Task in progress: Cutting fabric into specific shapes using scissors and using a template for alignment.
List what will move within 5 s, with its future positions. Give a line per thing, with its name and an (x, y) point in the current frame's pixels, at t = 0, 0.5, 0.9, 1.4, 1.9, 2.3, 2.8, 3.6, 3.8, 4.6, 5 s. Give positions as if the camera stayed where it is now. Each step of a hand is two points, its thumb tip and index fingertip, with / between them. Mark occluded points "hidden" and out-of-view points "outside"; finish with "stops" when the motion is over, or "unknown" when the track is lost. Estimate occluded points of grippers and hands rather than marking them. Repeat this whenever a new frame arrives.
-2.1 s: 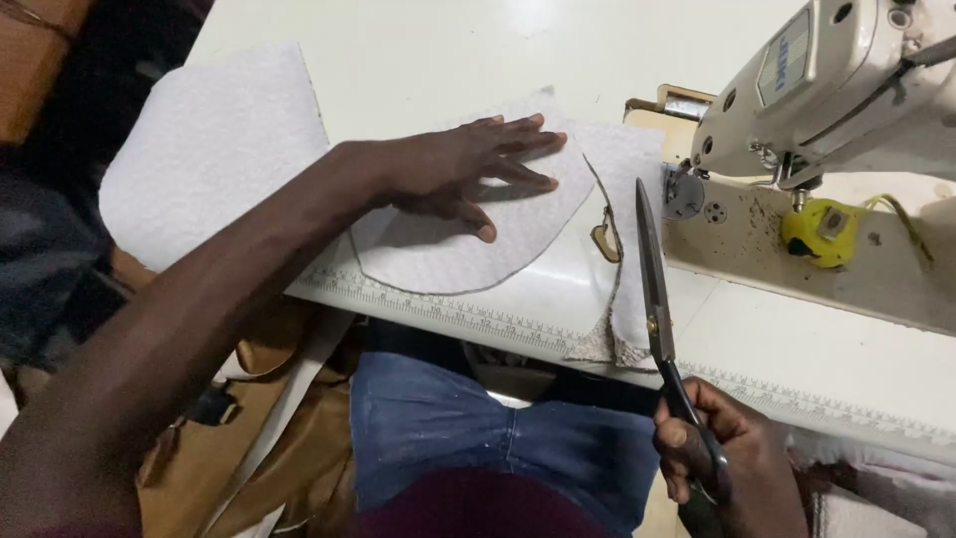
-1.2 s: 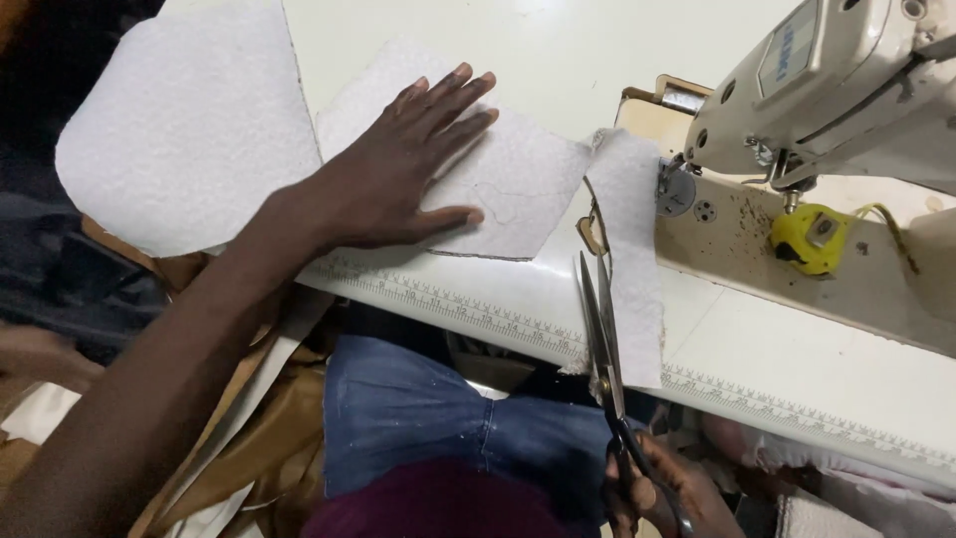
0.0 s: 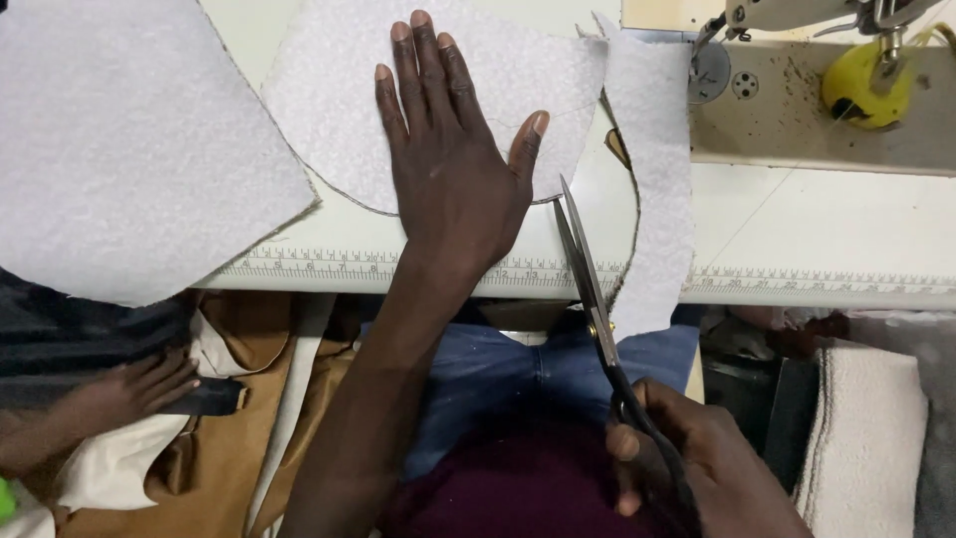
black-handled tailor's scissors: (600, 329) (578, 307) (580, 300) (585, 298) (591, 273) (596, 269) (598, 260) (602, 244) (604, 243) (604, 224) (605, 222)
left hand: (542, 111)/(445, 32) (543, 111)/(443, 34) (542, 109)/(445, 33) (522, 97)/(447, 26) (442, 102)/(363, 28) (447, 105)/(368, 34) (450, 105)/(368, 26) (456, 111)/(371, 29) (457, 112)/(372, 28) (463, 119)/(384, 27) (462, 124)/(387, 26)
right hand: (609, 429)/(621, 455) (562, 395)/(586, 415) (564, 392)/(595, 418) (570, 386)/(603, 421) (590, 364)/(614, 399) (590, 364)/(623, 390) (597, 344)/(626, 384) (598, 326)/(664, 361) (608, 331)/(655, 362) (606, 313)/(666, 333) (621, 314)/(639, 334)

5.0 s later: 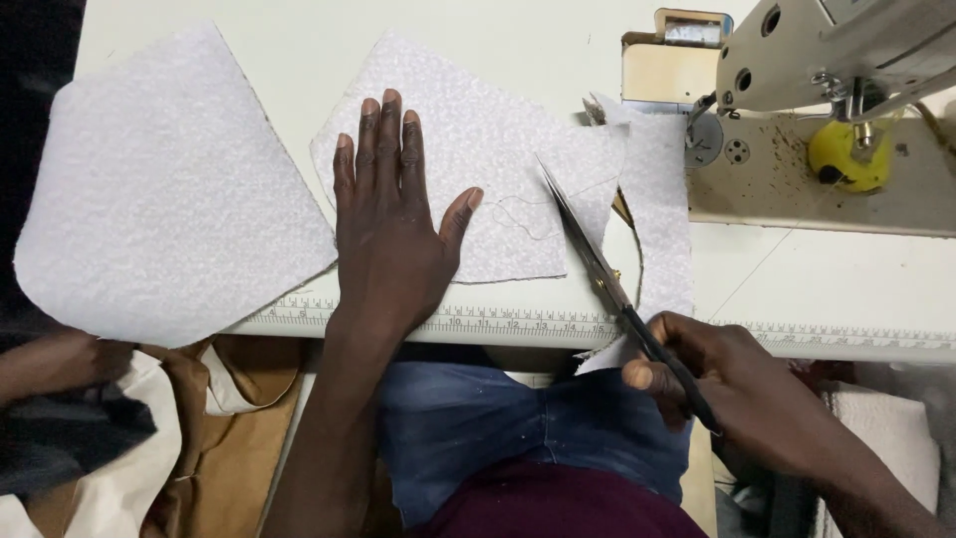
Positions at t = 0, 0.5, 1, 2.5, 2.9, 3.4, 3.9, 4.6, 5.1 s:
black-handled tailor's scissors: (608, 279) (607, 268) (603, 276) (598, 262) (597, 258) (598, 262) (589, 247) (595, 256) (592, 258)
white fabric piece, leaf-shaped with a loose thread: (441, 167) (441, 164) (435, 166) (436, 170) (432, 175) (430, 179) (432, 176) (438, 181) (444, 192)
left hand: (476, 190)/(411, 107) (476, 188)/(412, 106) (466, 183)/(405, 101) (526, 201)/(466, 108) (528, 204)/(466, 110) (522, 218)/(473, 113) (471, 188)/(399, 111) (475, 199)/(413, 112) (478, 214)/(428, 116)
right hand: (624, 369)/(642, 388) (612, 351)/(667, 369) (616, 366)/(652, 380) (609, 353)/(658, 359) (604, 345)/(653, 355) (611, 352)/(670, 359) (607, 341)/(654, 344) (614, 343)/(663, 350) (601, 339)/(661, 354)

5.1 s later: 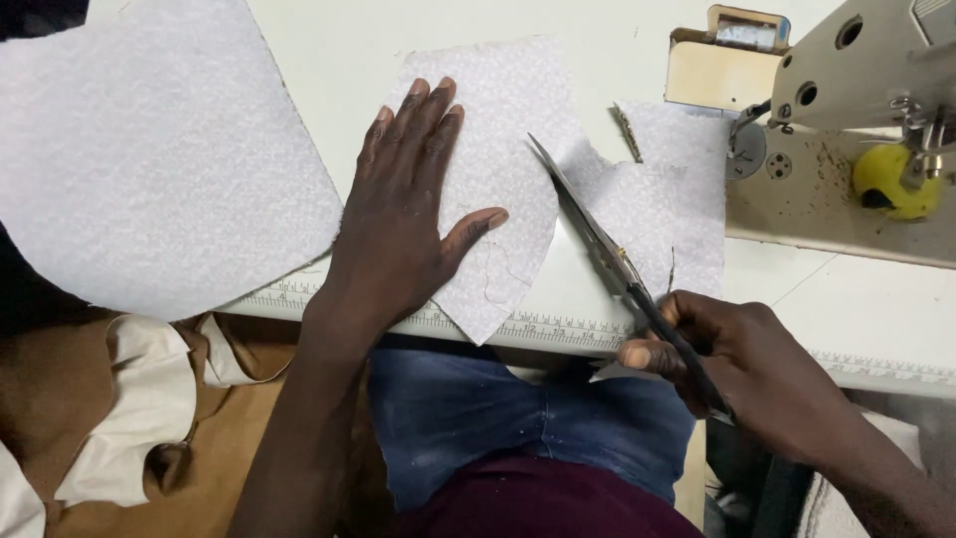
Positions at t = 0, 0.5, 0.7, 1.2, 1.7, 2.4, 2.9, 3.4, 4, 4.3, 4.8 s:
black-handled tailor's scissors: (618, 266) (618, 266) (617, 265) (605, 245) (603, 252) (598, 237) (600, 248) (593, 244) (596, 249) (592, 242) (586, 242)
white fabric piece, leaf-shaped with a loose thread: (472, 185) (472, 186) (469, 185) (464, 192) (463, 201) (461, 201) (462, 213) (470, 218) (469, 222) stops
left hand: (505, 211)/(462, 103) (503, 211)/(451, 96) (479, 203)/(386, 120) (480, 229)/(392, 140) (471, 232)/(392, 136) (512, 215)/(442, 117) (512, 226)/(455, 126) (518, 246)/(471, 136) (516, 248)/(474, 140) (519, 260)/(482, 147) (520, 260)/(482, 145)
right hand: (621, 351)/(682, 371) (625, 359)/(677, 370) (629, 353)/(651, 372) (614, 326)/(665, 351) (618, 347)/(670, 349) (610, 323)/(666, 341) (614, 339)/(671, 347) (605, 330)/(643, 358) (602, 341)/(655, 356) (596, 321)/(650, 355) (590, 324)/(639, 356)

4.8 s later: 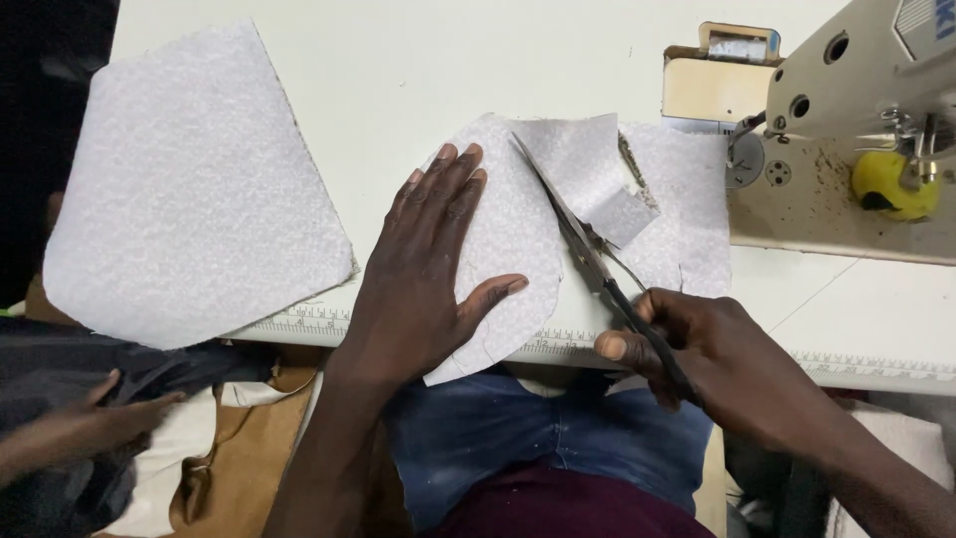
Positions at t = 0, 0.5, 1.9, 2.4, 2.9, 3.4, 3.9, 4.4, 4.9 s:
black-handled tailor's scissors: (592, 257) (592, 258) (590, 239) (591, 238) (594, 246) (626, 201) (677, 303) (638, 308) (632, 294)
white fabric piece, leaf-shaped with a loose thread: (481, 248) (483, 252) (488, 257) (488, 260) (482, 263) (480, 261) (461, 216) (421, 185) (437, 170)
left hand: (528, 278)/(486, 170) (526, 279)/(489, 172) (528, 291)/(500, 177) (527, 291)/(501, 178) (524, 298)/(500, 185) (521, 297)/(499, 176) (468, 237)/(436, 182) (297, 191)/(278, 153) (333, 198)/(302, 191)
right hand: (599, 337)/(650, 368) (598, 342)/(661, 359) (575, 326)/(647, 358) (578, 320)/(660, 348) (585, 318)/(652, 347) (625, 276)/(669, 320) (763, 411)/(666, 400) (685, 376)/(637, 395) (670, 357)/(627, 381)

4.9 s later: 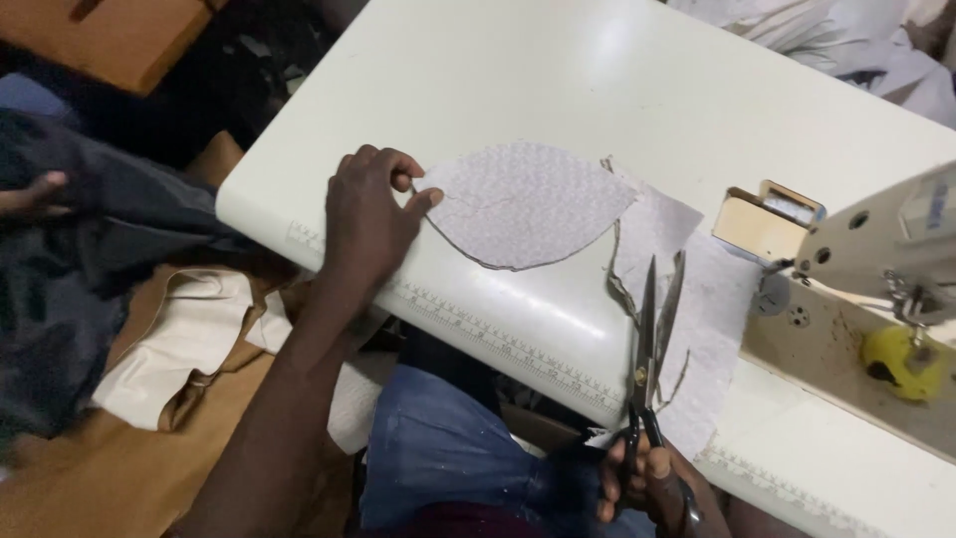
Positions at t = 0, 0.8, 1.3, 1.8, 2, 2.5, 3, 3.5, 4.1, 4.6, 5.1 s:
black-handled tailor's scissors: (641, 377) (641, 397) (645, 402) (639, 409) (606, 404) (562, 403) (575, 377) (582, 342) (573, 338) (580, 339) (588, 326)
white fabric piece, leaf-shaped with a loose thread: (523, 205) (501, 168) (511, 162) (505, 158) (505, 158) (493, 164) (494, 177) stops
left hand: (437, 196)/(418, 181) (481, 88)/(462, 52) (539, 215)/(522, 113) (477, 240)/(460, 203) (451, 200)/(439, 165) (525, 213)/(479, 147) (557, 220)/(524, 150) (554, 223)/(522, 149) (556, 223)/(522, 150) stops
right hand: (659, 443)/(611, 457) (639, 471)/(606, 477) (622, 482)/(607, 490) (624, 506)/(611, 503) (612, 477)/(582, 502) (570, 482)/(540, 496) (571, 453)/(551, 474) (563, 404)/(565, 454) (550, 402)/(566, 444) (558, 407)/(584, 444) (563, 396)/(583, 431)

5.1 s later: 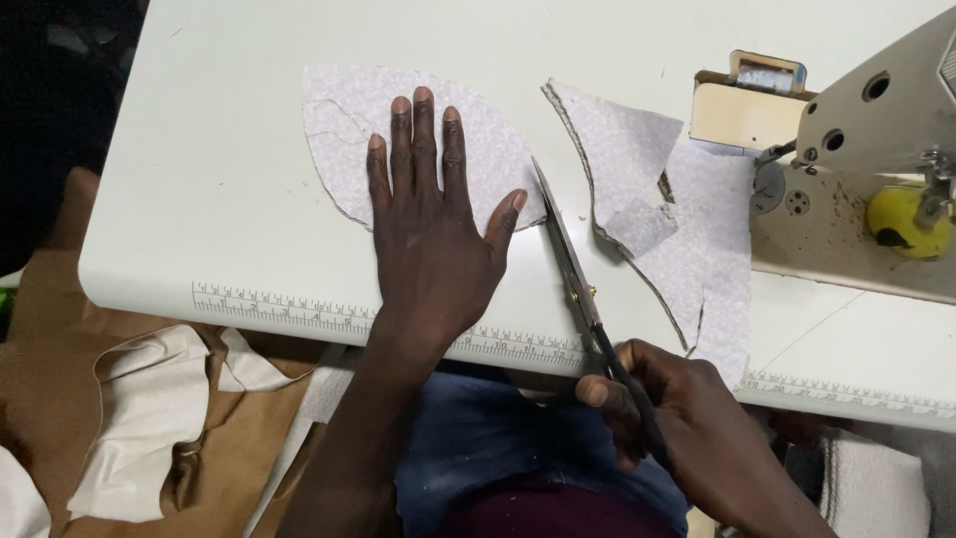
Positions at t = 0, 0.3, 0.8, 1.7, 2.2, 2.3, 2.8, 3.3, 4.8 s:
black-handled tailor's scissors: (584, 294) (583, 289) (589, 301) (579, 289) (590, 291) (588, 286) (585, 271) (594, 283) (589, 284)
white fabric piece, leaf-shaped with a loose thread: (418, 152) (418, 150) (433, 154) (450, 162) (454, 169) (451, 170) (452, 169) (463, 178) (479, 209)
left hand: (521, 191)/(453, 108) (523, 191)/(453, 107) (527, 203)/(466, 113) (534, 226)/(482, 127) (486, 165)/(416, 84) (487, 171)/(408, 96) (492, 177)/(413, 94) (503, 191)/(432, 99) (515, 234)/(471, 127)
right hand: (579, 384)/(610, 413) (577, 380)/(627, 399) (582, 397)/(633, 418) (577, 397)/(615, 391) (584, 400)/(631, 405) (579, 394)/(639, 400) (591, 372)/(624, 377) (598, 392)/(634, 391) (584, 391)/(640, 393)

